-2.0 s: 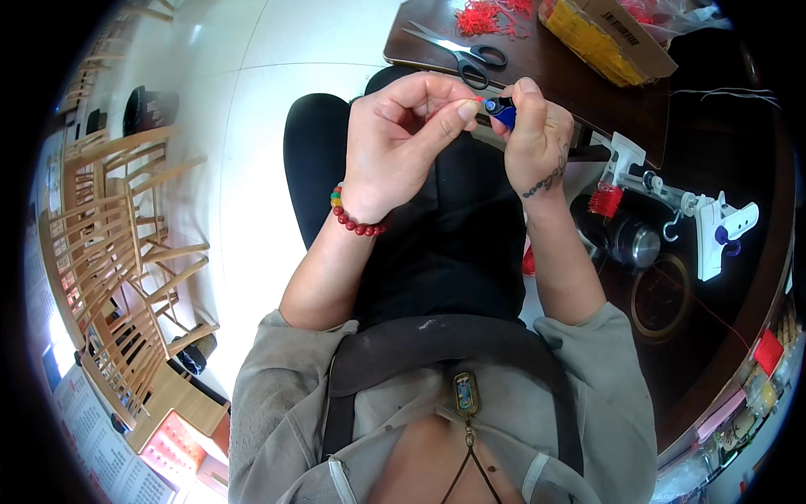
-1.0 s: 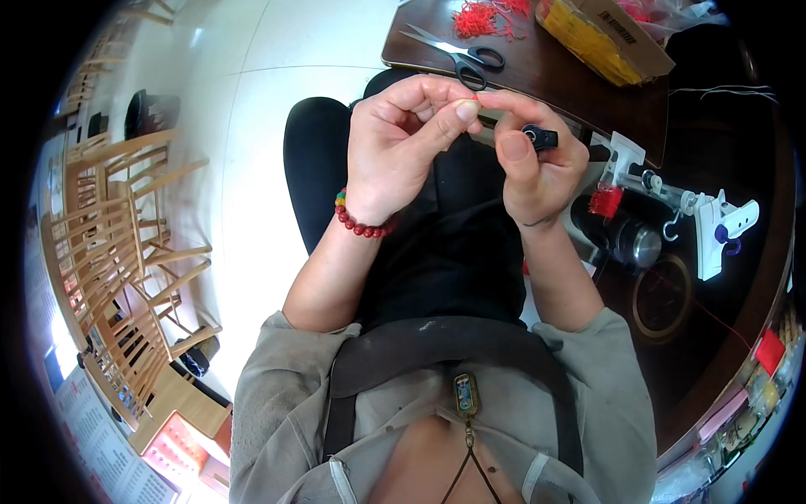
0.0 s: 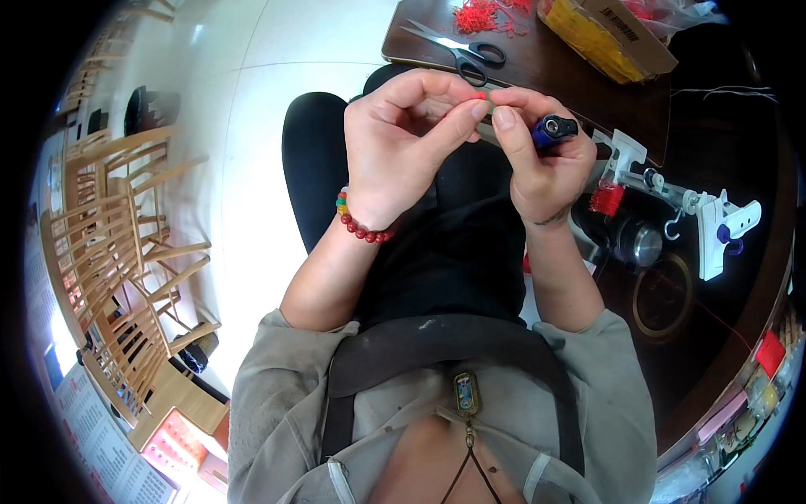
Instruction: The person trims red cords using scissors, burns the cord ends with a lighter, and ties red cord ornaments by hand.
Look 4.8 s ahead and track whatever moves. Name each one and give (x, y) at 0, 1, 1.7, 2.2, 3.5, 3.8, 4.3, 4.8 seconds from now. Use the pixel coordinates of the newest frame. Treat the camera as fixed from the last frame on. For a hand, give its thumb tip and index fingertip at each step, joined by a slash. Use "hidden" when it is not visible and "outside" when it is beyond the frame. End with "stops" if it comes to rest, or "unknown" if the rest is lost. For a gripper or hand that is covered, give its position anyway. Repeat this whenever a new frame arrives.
blue lighter: (552, 131) (580, 166) (588, 183) (594, 210) (603, 229) (596, 231) (600, 225) (614, 241)
small knotted red cord piece: (482, 97) (523, 137) (539, 170) (555, 186) (563, 211) (560, 210) (563, 208) (583, 233)
left hand: (475, 106)/(474, 91) (511, 142)/(516, 132) (528, 178)/(536, 173) (547, 192)/(551, 187) (560, 211)/(570, 202) (556, 213)/(564, 199) (557, 221)/(559, 211) (579, 232)/(575, 232)
right hand: (499, 112)/(500, 92) (534, 151)/(533, 138) (553, 173)/(549, 160) (562, 192)/(565, 186) (576, 218)/(573, 209) (566, 217)/(572, 207) (572, 215)/(572, 206) (595, 241)/(594, 231)

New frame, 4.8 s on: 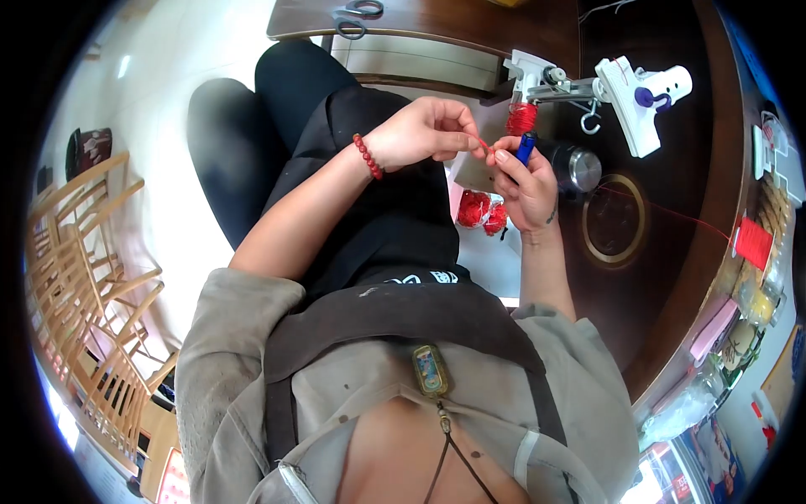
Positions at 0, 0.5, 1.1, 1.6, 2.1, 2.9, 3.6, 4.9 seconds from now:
blue lighter: (524, 149) (564, 163) (560, 161) (567, 176) (485, 82) outside outside outside
small knotted red cord piece: (485, 147) (527, 147) hidden hidden hidden hidden hidden hidden
left hand: (477, 145)/(474, 146) (519, 150)/(513, 147) (498, 142)/(499, 129) (347, 268)/(353, 249) unknown
right hand: (502, 154)/(501, 145) (542, 150)/(546, 147) (537, 141)/(541, 145) (549, 147)/(548, 169) (454, 73)/(453, 82) outside outside outside

